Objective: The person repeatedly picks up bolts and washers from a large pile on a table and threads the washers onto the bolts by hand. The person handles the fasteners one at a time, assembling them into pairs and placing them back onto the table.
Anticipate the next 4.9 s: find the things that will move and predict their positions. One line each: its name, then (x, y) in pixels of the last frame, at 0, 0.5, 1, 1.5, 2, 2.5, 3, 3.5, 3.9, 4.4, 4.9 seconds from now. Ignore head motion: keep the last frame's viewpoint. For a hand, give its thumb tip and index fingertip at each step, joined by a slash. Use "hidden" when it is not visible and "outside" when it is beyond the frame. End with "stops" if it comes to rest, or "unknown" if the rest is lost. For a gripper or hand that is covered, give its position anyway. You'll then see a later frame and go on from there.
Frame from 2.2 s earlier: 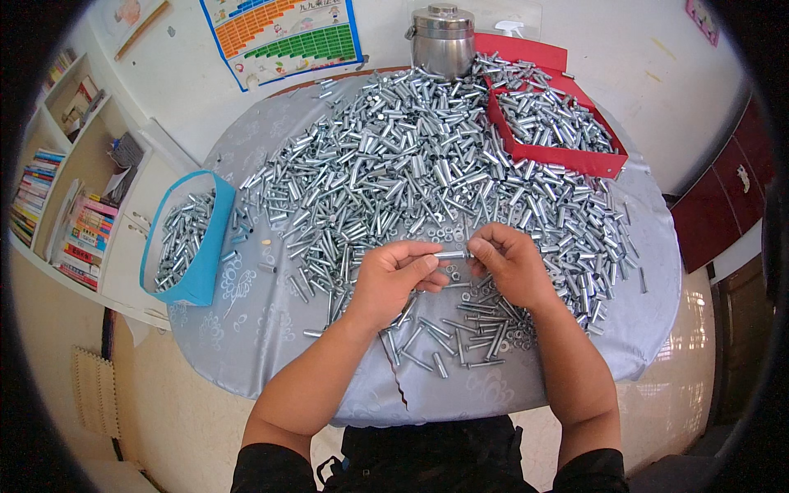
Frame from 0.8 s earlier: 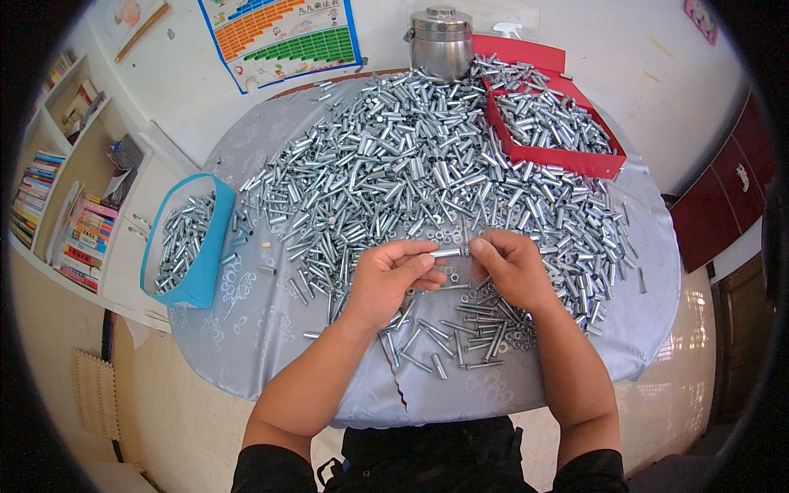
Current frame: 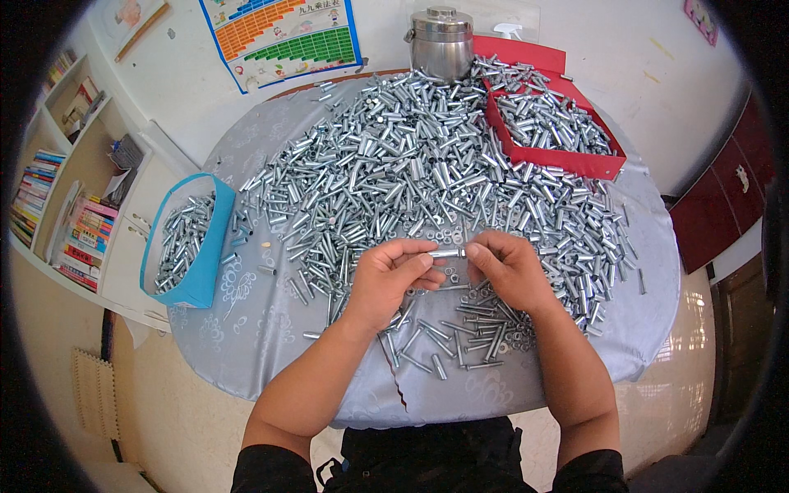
silver threaded bolt: (454, 287) (454, 287) (454, 287) (454, 287) (454, 287) (454, 287) (454, 287) (449, 288) (447, 280) (394, 228) (417, 243)
left hand: (426, 258)/(434, 245) (426, 258)/(435, 247) (425, 257)/(434, 246) (427, 260)/(433, 248) (428, 267)/(435, 253) (412, 249)/(415, 231) (384, 233)/(386, 224) (444, 292)/(445, 281) (435, 281)/(439, 274) (397, 237)/(405, 216) (407, 242)/(418, 224)
right hand: (467, 260)/(467, 253) (467, 262)/(468, 255) (465, 260)/(465, 253) (465, 255)/(464, 249) (466, 252)/(463, 256) (555, 190)/(537, 177) (524, 206)/(513, 211) (537, 201)/(526, 205) (538, 201)/(526, 205) (538, 201)/(529, 203) (471, 227)/(482, 194)

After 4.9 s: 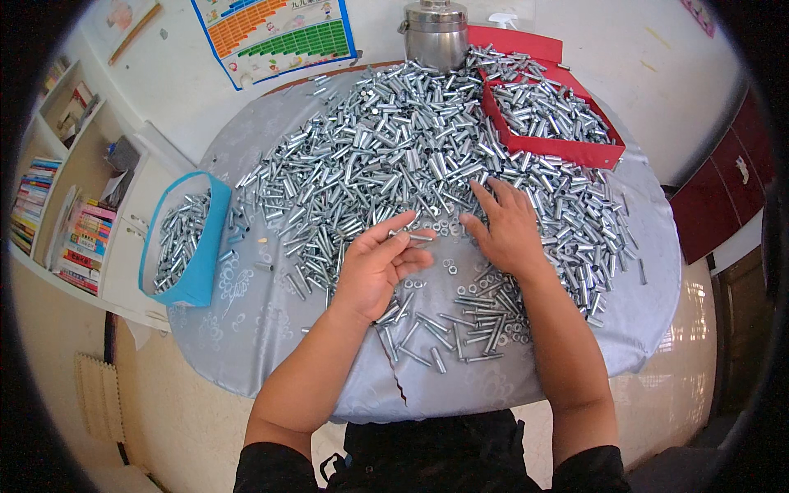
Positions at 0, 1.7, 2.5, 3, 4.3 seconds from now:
silver threaded bolt: (413, 235) (430, 243) stops
silver metal sleeve: hidden (453, 232) (444, 237) (437, 244) (426, 244)
left hand: (403, 234)/(414, 216) (421, 247)/(432, 230) (411, 237)/(426, 228) (426, 250)/(433, 231) (416, 247)/(422, 238)
right hand: (469, 218)/(479, 184) (469, 233)/(465, 223) (464, 242)/(462, 231) (458, 250)/(458, 243) (486, 252)/(488, 245)

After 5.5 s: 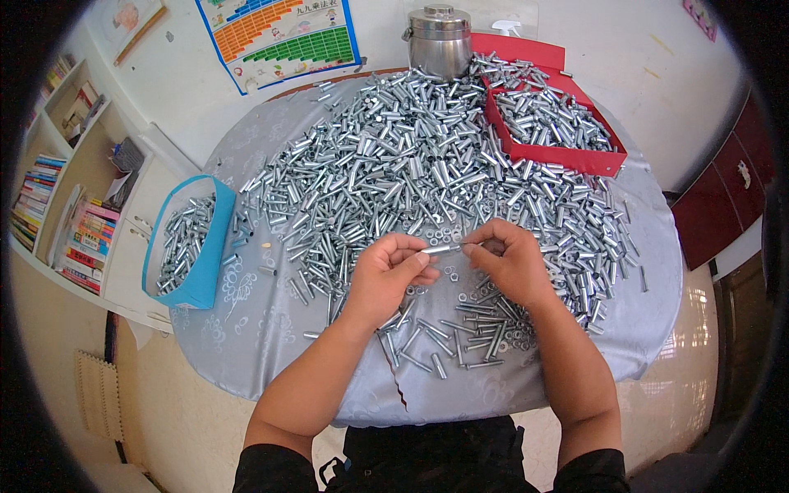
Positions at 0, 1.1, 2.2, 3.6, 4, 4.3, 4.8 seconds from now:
small flat washer: (464, 246) (457, 252) (439, 237) (453, 246) (443, 238) (445, 241) (452, 244)
small hex nut: (454, 277) (454, 277) (454, 277) (454, 277) (454, 277) (457, 264) (462, 243)
right hand: (470, 253)/(471, 248) (462, 259)/(462, 249) (476, 257)/(471, 250) (463, 253)/(464, 244) (462, 270)/(464, 253) (457, 284)/(464, 268) (466, 252)/(463, 238)

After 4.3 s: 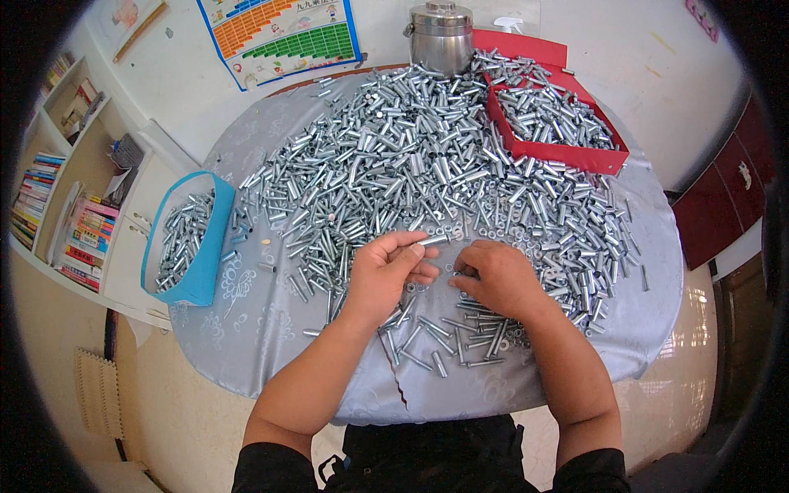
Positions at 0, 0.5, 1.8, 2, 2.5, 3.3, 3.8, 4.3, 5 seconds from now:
small hex nut: (458, 262) (463, 240) (463, 245) (462, 246) (461, 249) (459, 249) (461, 246) hidden hidden
left hand: (417, 248)/(425, 237) (422, 251)/(431, 240) (424, 253)/(434, 241) (425, 253)/(434, 241) (424, 253)/(434, 241) (423, 253)/(434, 241) (426, 255)/(435, 242) (428, 257)/(436, 243) (401, 237)/(408, 226)
right hand: (458, 281)/(465, 266) (467, 249)/(464, 235) (465, 241)/(465, 245) (464, 245)/(465, 250) (462, 255)/(465, 252) (461, 255)/(465, 253) (462, 251)/(462, 246) (463, 247)/(459, 246) (556, 181)/(532, 169)

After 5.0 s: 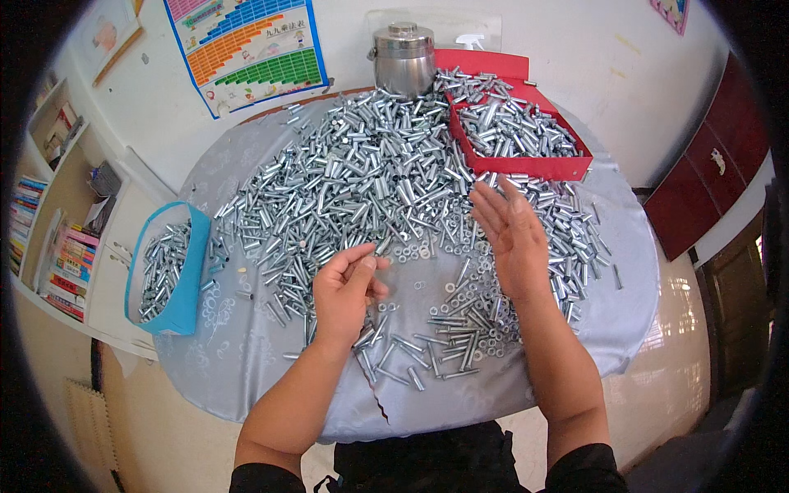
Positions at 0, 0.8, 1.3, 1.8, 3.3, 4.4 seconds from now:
silver threaded bolt: (464, 271) (464, 271) (464, 271) (430, 260) (381, 262) hidden
right hand: (515, 194)/(492, 183) (468, 232)/(466, 234) (471, 272)/(464, 267) (453, 248)/(450, 238) (494, 230)/(494, 221) (470, 260)/(467, 250)

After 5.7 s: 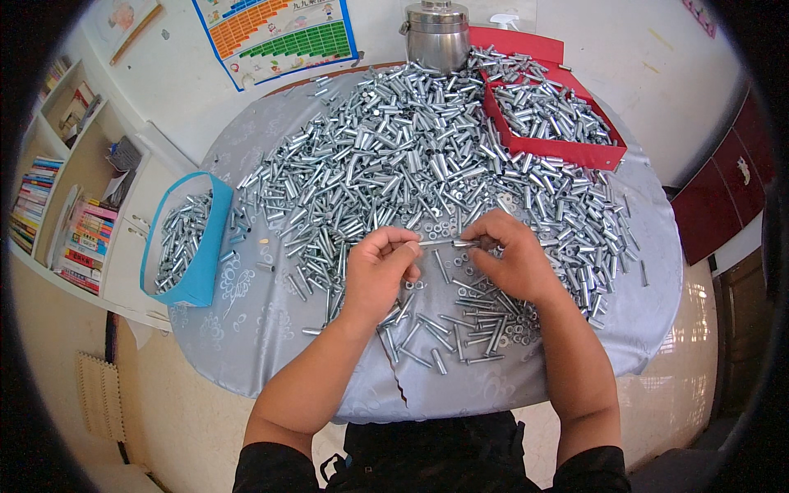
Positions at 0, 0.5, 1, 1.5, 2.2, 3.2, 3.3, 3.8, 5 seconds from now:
silver threaded bolt: (434, 242) (437, 241) (440, 246) (438, 246) (440, 246) (443, 247) (443, 247) (443, 246) (451, 250)
silver metal sleeve: (466, 243) (468, 239) (448, 245) (438, 246) (439, 246) (442, 247) (442, 247) (442, 246) (450, 250)
left hand: (414, 245)/(417, 240) (418, 247)/(422, 239) (427, 253)/(430, 238) (426, 253)/(432, 243) (424, 254)/(431, 245) (425, 253)/(433, 245) (426, 253)/(434, 245) (425, 251)/(434, 243) (435, 260)/(443, 248)

